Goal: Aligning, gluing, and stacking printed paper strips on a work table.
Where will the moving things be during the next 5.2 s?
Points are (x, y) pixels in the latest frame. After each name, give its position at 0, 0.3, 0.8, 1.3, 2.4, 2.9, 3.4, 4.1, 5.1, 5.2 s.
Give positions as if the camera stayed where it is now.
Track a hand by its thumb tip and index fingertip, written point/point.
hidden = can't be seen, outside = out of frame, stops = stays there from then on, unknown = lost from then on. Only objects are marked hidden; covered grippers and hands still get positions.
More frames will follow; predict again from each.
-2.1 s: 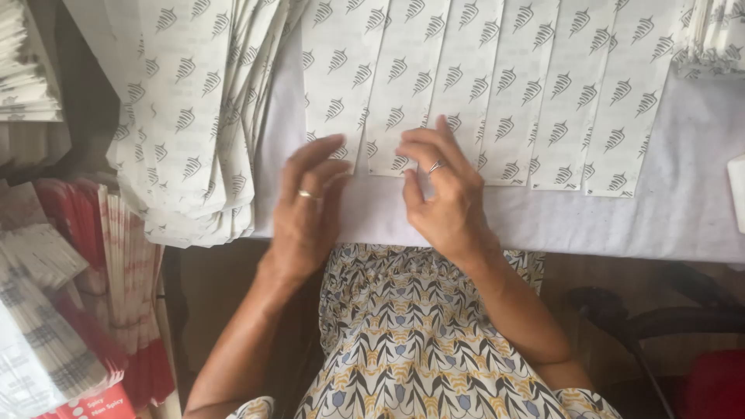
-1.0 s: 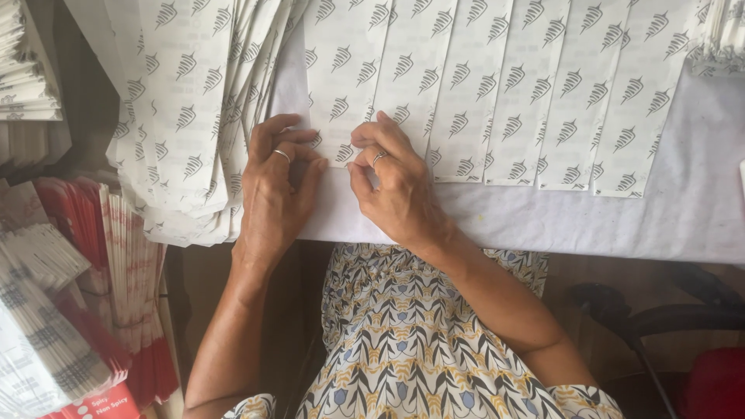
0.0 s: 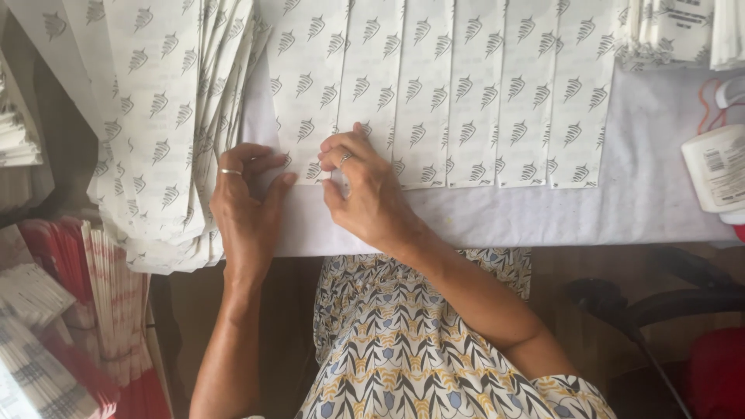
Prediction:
bundle of printed paper strips: (440, 87) (440, 87) (440, 87) (440, 87) (437, 101) (430, 140) (440, 128) (449, 132) (461, 108) (463, 104)
left hand: (292, 173)/(264, 152) (286, 174)/(267, 152) (393, 256)/(390, 228) (320, 253)/(353, 240) (410, 118)/(362, 76) (403, 189)/(355, 134) (415, 247)/(411, 156) (472, 304)/(445, 184) (429, 160)/(398, 123) (429, 161)/(384, 119)
right hand: (320, 180)/(326, 174) (323, 178)/(325, 169) (411, 255)/(402, 238) (507, 238)/(490, 242) (508, 129)/(538, 72) (503, 167)/(521, 116) (545, 175)/(558, 128) (522, 195)/(576, 129) (485, 160)/(535, 54) (503, 175)/(541, 81)

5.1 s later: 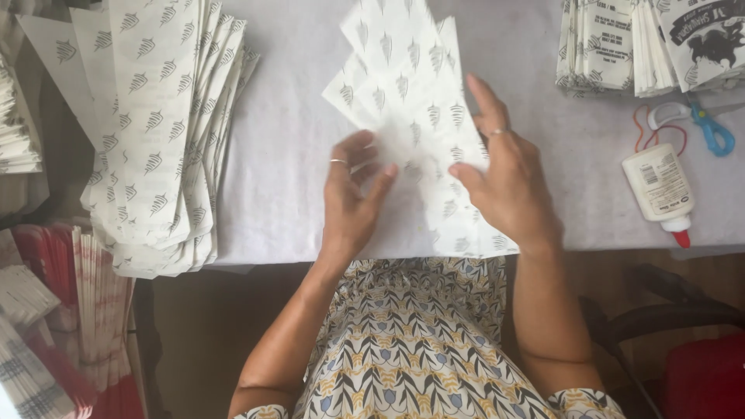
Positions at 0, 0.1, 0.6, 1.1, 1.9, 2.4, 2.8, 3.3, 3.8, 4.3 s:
bundle of printed paper strips: (421, 122) (417, 116) (386, 160) (409, 177) (445, 190) (444, 205) (444, 204) (445, 201) (440, 208) (430, 295)
left hand: (394, 168)/(368, 136) (394, 169)/(357, 133) (397, 176)/(378, 126) (442, 197)/(410, 121) (393, 190)/(367, 143) (395, 201)/(373, 161) (394, 200)/(374, 161) (394, 199)/(375, 162) (382, 199)/(367, 170) (616, 328)/(570, 314)
right hand: (446, 169)/(478, 77) (459, 181)/(474, 96) (525, 176)/(523, 177) (494, 196)/(532, 165) (568, 212)/(589, 194) (562, 210)/(572, 206) (565, 200)/(570, 198) (580, 199)/(576, 180) (548, 224)/(556, 215) (558, 329)/(605, 307)

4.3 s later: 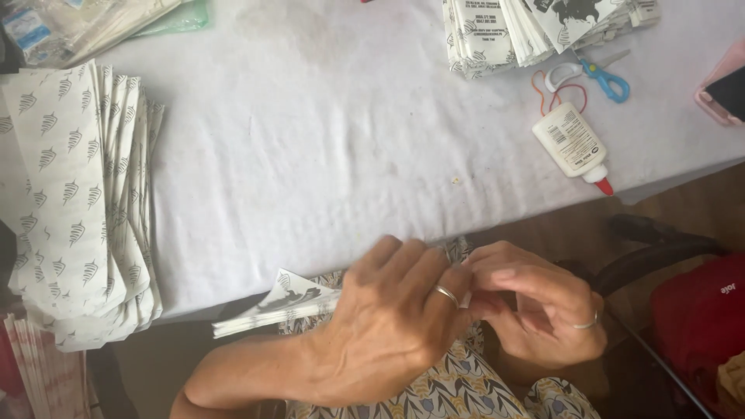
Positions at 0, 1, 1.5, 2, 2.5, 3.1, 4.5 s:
bundle of printed paper strips: (332, 303) (447, 304) (610, 149) hidden hidden hidden hidden
leaf-printed paper strip: hidden hidden hidden hidden (318, 114) (391, 105) (397, 116)
leaf-printed paper strip: hidden hidden hidden hidden (272, 112) (277, 113) (282, 137)
leaf-printed paper strip: hidden hidden hidden hidden (185, 108) (195, 108) (234, 128)
leaf-printed paper strip: hidden hidden hidden hidden (141, 130) (178, 128) (193, 137)
leaf-printed paper strip: hidden hidden hidden hidden (89, 147) (144, 156) (166, 162)
left hand: (496, 294)/(457, 290) (452, 287)/(462, 278) (249, 166)/(256, 176) (74, 227)/(63, 185) (284, 160)/(221, 137) (282, 178)/(278, 141) (411, 217)/(410, 209)
right hand: (467, 306)/(491, 276) (472, 286)/(471, 284) (643, 161)/(628, 127) unknown

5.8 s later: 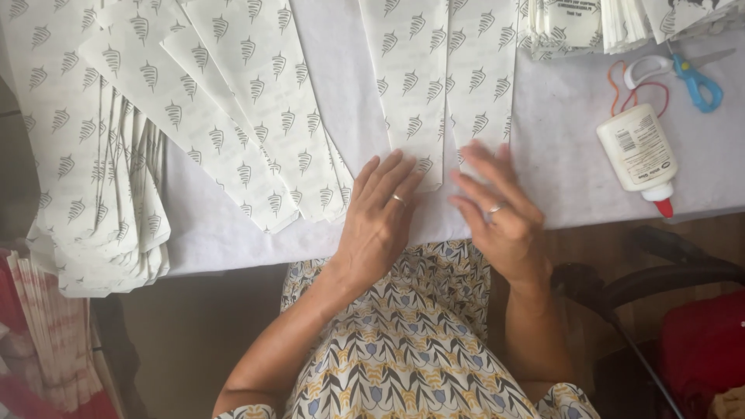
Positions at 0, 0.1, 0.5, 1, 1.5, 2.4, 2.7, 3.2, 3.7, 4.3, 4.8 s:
leaf-printed paper strip: (270, 99) (270, 99) (270, 99) (270, 99) (204, 93) (349, 93) (346, 97) (346, 92) (355, 91) stops
leaf-printed paper strip: (215, 93) (215, 93) (215, 93) (215, 93) (215, 93) (215, 93) (215, 93) (215, 93) (200, 104) (296, 89) (291, 98)
left hand: (411, 193)/(421, 173) (414, 198)/(419, 178) (413, 195)/(414, 188) (387, 188)/(398, 176) (236, 164)/(222, 139) (355, 154)/(369, 125) (364, 200)/(361, 181) (359, 186)/(358, 183) (300, 187)/(300, 167) (329, 161)/(325, 122) (316, 199)/(310, 187)
right hand: (452, 195)/(451, 169) (431, 198)/(428, 180) (431, 193)/(432, 186) (436, 185)/(432, 178) (439, 185)/(423, 173) (445, 188)/(425, 170) (391, 196)/(380, 180) (375, 187)/(382, 187) (381, 185)/(374, 175) (383, 189)/(368, 173) (327, 200)/(326, 191)

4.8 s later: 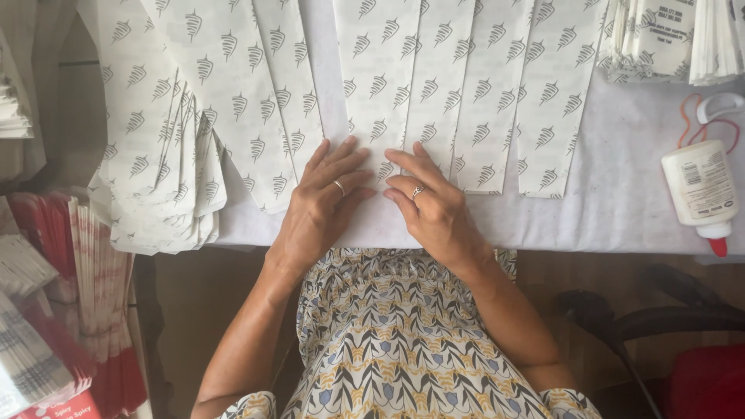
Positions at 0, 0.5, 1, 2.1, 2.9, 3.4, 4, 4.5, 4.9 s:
leaf-printed paper strip: (233, 99) (233, 99) (233, 99) (325, 83) (325, 78) (335, 85) stops
leaf-printed paper strip: (291, 81) (291, 81) (291, 81) (291, 81) (260, 71) (227, 87) stops
left hand: (376, 187)/(372, 173) (371, 173)/(369, 171) (328, 165)/(337, 150) (286, 127)/(283, 96) (291, 83)/(241, 41) (269, 99)/(282, 74) (326, 162)/(330, 136) (316, 188)/(315, 176) (317, 176)/(313, 174)
right hand: (385, 189)/(385, 180) (383, 176)/(392, 180) (387, 175)/(388, 169) (388, 177)/(383, 168) (405, 176)/(378, 163) (403, 175)/(378, 164) (400, 178)/(378, 164) (331, 190)/(334, 184) (330, 178)/(338, 179)

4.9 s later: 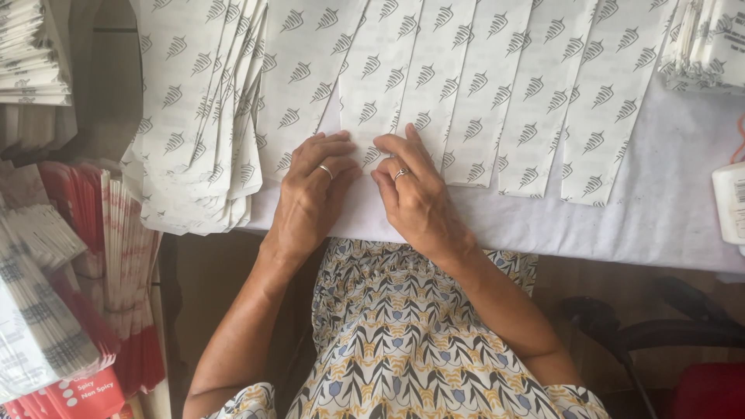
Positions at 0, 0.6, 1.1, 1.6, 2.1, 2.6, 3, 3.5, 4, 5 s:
white glue bottle with red tip: (731, 205) (731, 205) (731, 205) (731, 205) (731, 205) (731, 205) (731, 205) (742, 206) outside (619, 210)
leaf-printed paper strip: (302, 76) (307, 68) (312, 73) (309, 75) (312, 71) (319, 66) (323, 59) (340, 49) stops
left hand: (358, 166)/(354, 164) (297, 159)/(320, 130) (292, 159)/(302, 138) (305, 170)/(306, 152) (305, 159)/(305, 151) (302, 157)/(303, 149) (293, 154)/(307, 146) (487, 166)/(500, 155) (573, 194)/(577, 184) (567, 210)/(574, 185)
right hand: (371, 169)/(379, 171) (379, 173)/(367, 163) (377, 169)/(358, 156) (315, 177)/(321, 157) (317, 160)/(324, 161) (319, 157)/(324, 153) (328, 155)/(323, 151) (738, 226)/outside outside (647, 220)/(681, 219)

